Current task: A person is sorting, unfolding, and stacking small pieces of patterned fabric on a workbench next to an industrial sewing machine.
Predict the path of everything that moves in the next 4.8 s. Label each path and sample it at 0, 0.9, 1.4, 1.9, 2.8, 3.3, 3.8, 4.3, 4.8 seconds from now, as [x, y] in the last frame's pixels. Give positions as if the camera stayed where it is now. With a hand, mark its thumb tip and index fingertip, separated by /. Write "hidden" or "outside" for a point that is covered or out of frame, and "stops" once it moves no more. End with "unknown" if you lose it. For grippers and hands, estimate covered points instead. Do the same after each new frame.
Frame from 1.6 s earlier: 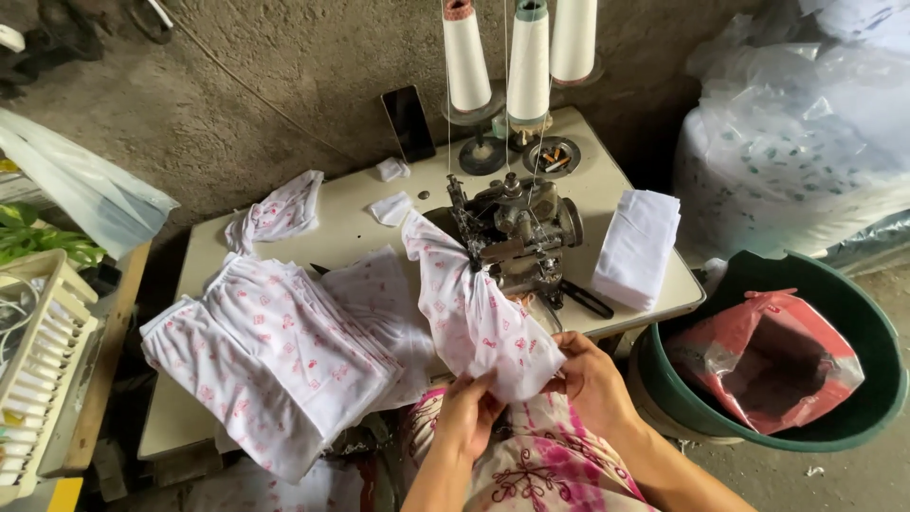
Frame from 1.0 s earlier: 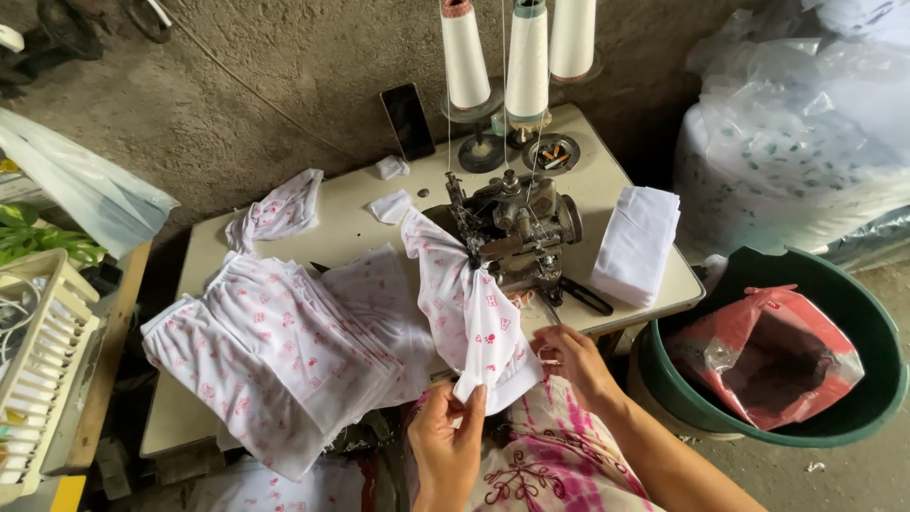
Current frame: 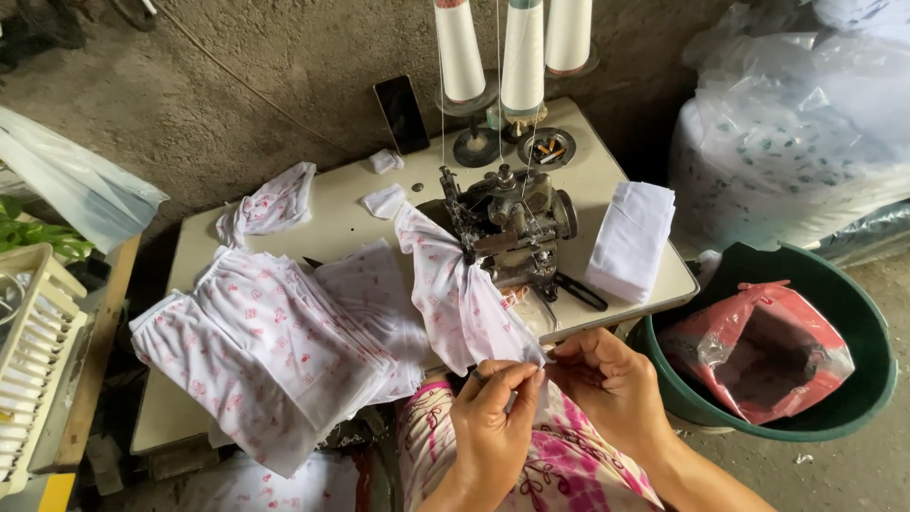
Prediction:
white baby pants with pink print: [462, 302] [453, 288] [461, 307] [456, 307] [460, 319] [456, 289] [466, 304] [456, 285] [438, 258]
left hand: [539, 376]/[534, 365] [385, 280]/[389, 304] [441, 310]/[445, 320] [421, 291]/[403, 294] [427, 320]/[431, 315] [481, 295]/[477, 277] [494, 300]/[486, 275] [489, 300]/[483, 280] [493, 305]/[485, 285]
right hand: [553, 378]/[562, 363] [571, 382]/[563, 352] [552, 372]/[546, 354] [531, 394]/[531, 402] [543, 394]/[546, 397] [529, 412]/[535, 413] [523, 401]/[524, 394] [499, 367]/[505, 375] [495, 338]/[506, 337]

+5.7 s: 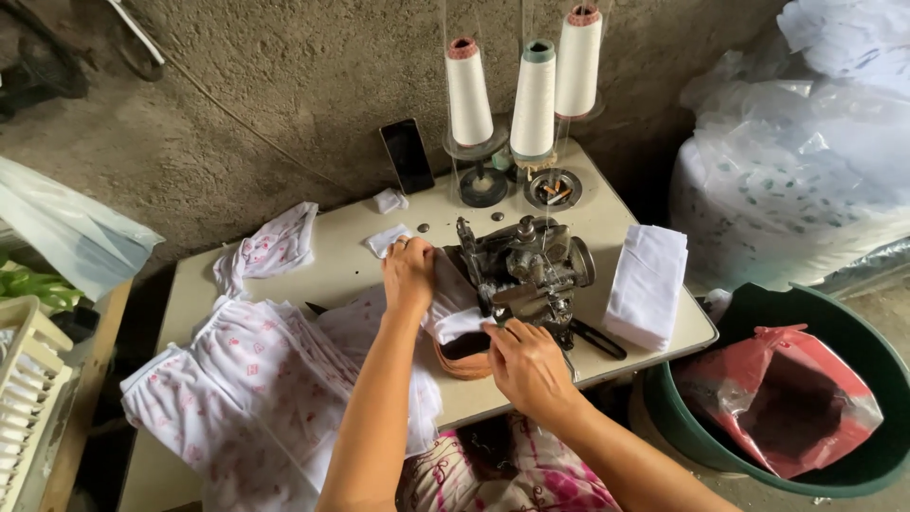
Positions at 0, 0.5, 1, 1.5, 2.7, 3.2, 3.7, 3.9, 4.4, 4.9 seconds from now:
white baby pants with pink print: [449, 296] [424, 316] [507, 403] [521, 416] [477, 465] [505, 479] [406, 507] [276, 431] [266, 420] [250, 380]
left hand: [426, 246]/[430, 256] [385, 295]/[373, 292] [511, 426]/[505, 410] [512, 450]/[493, 443] outside unknown
right hand: [495, 345]/[485, 322] [489, 354]/[504, 343] [513, 348]/[519, 349] [532, 400]/[529, 403] [601, 308]/[592, 306] [582, 403]/[560, 400] [469, 437]/[455, 439] [302, 344]/[309, 339] [337, 427]/[361, 413] [523, 397]/[519, 380]

